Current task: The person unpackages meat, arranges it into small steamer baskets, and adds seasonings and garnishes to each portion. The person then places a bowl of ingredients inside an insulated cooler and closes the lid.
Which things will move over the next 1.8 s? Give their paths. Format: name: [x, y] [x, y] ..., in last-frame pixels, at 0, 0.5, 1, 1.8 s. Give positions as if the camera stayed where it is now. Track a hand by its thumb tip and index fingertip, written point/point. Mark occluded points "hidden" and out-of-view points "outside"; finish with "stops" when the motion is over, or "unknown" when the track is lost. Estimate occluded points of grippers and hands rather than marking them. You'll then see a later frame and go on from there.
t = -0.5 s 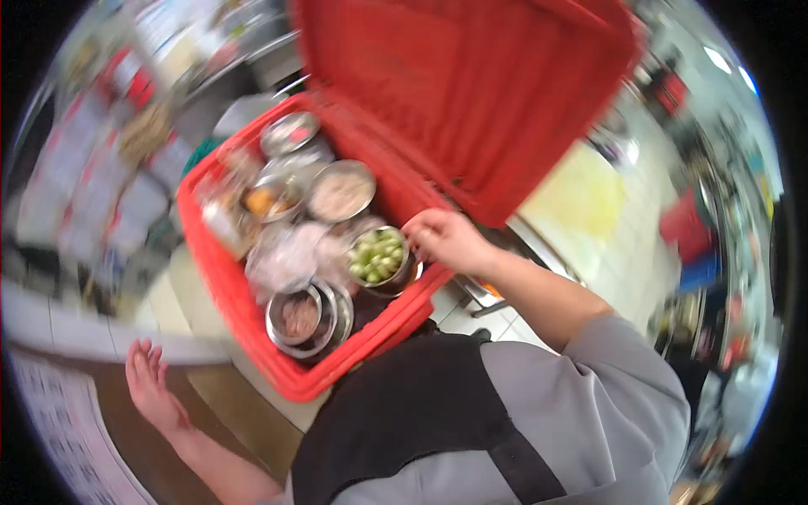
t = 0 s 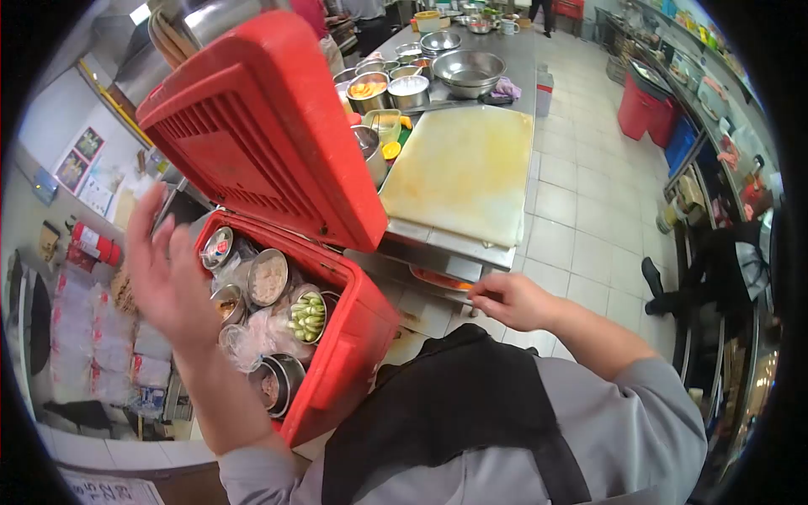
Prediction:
red cooler lid: [268, 136] [301, 168] [344, 142] [432, 108]
left hand: [175, 226]/[150, 191] [313, 44]/[278, 7] [447, 13]/outside [416, 79]/[397, 75]
right hand: [477, 303]/[472, 299] [631, 287]/[628, 288] [654, 256]/[650, 255] [535, 85]/[527, 75]

